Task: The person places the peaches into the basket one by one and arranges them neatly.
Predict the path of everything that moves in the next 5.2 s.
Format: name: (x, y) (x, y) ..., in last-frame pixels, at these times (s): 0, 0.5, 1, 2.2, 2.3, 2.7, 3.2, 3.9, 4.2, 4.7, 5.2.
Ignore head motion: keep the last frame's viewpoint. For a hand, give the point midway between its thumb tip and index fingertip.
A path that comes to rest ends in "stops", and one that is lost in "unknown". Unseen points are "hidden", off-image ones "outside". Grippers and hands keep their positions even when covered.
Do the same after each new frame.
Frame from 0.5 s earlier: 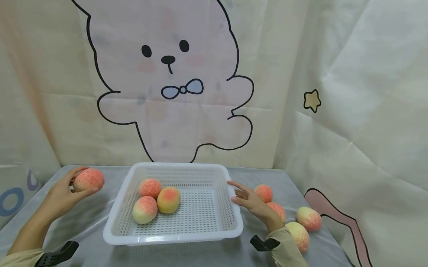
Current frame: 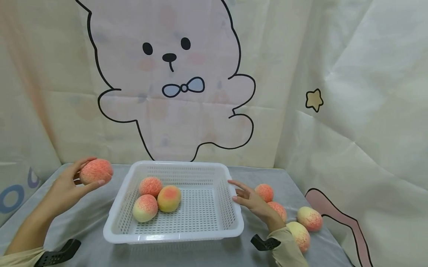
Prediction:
pink speckled peach: (96, 173) (103, 171) (115, 171) (150, 187) (152, 190) (156, 200) (160, 208) (160, 216) (161, 218) (159, 222) (159, 222)
left hand: (99, 169) (106, 169) (119, 170) (155, 189) (157, 191) (163, 201) (166, 211) (167, 219) (167, 220) (167, 225) (165, 223)

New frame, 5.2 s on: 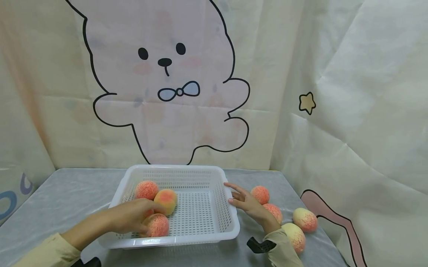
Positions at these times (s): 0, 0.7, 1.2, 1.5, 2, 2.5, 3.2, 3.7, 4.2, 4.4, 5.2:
left hand: (161, 227) (157, 206) (148, 195) (141, 189) (125, 184) (117, 183) (121, 188) (123, 191) stops
right hand: (229, 193) (229, 192) (229, 193) (229, 193) (229, 192) (228, 192) (228, 193) (228, 193) (228, 193) (230, 193) (269, 195)

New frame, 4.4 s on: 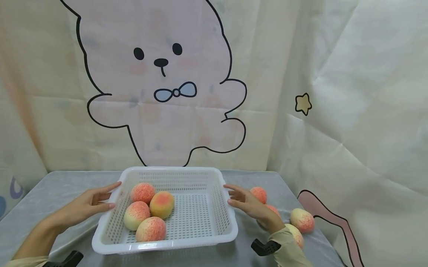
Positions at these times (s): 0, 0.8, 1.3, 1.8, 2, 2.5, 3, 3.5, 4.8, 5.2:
pink and yellow peach: (302, 220) (302, 220) (302, 220) (302, 220) (302, 219) (302, 216) (300, 211) (298, 210) (290, 193) (280, 190)
right hand: (228, 195) (267, 196) (292, 203) (310, 213) (312, 219) (309, 217) (303, 211) (300, 211) (292, 192) (282, 187)

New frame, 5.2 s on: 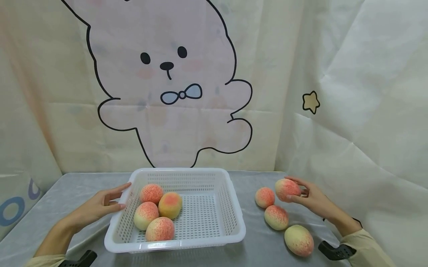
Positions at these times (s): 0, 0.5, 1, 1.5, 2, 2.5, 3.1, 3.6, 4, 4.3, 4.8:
pink and yellow peach: (288, 190) (270, 187) (253, 181) (233, 172) (209, 168) (196, 170) (191, 183) (192, 190) (190, 193) stops
right hand: (290, 187) (273, 184) (254, 179) (234, 170) (210, 165) (197, 167) (191, 181) (191, 187) (189, 191) (189, 191) (194, 187)

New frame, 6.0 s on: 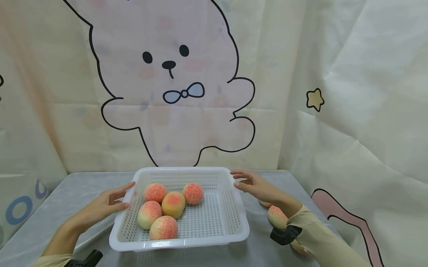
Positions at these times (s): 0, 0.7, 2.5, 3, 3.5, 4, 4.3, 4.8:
pink and yellow peach: (300, 246) (300, 246) (305, 234) (301, 215) (293, 206) (272, 199) (262, 196) (245, 193)
right hand: (236, 180) (277, 196) (307, 229) (304, 210) (296, 201) (274, 193) (264, 191) (247, 189)

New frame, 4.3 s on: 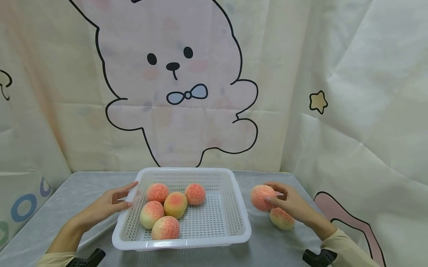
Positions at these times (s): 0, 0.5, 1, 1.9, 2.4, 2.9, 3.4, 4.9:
pink and yellow peach: (263, 197) (247, 194) (230, 195) (200, 211) (196, 222) (194, 227) stops
right hand: (266, 193) (249, 191) (232, 190) (200, 205) (197, 217) (195, 225) (193, 226) (230, 188)

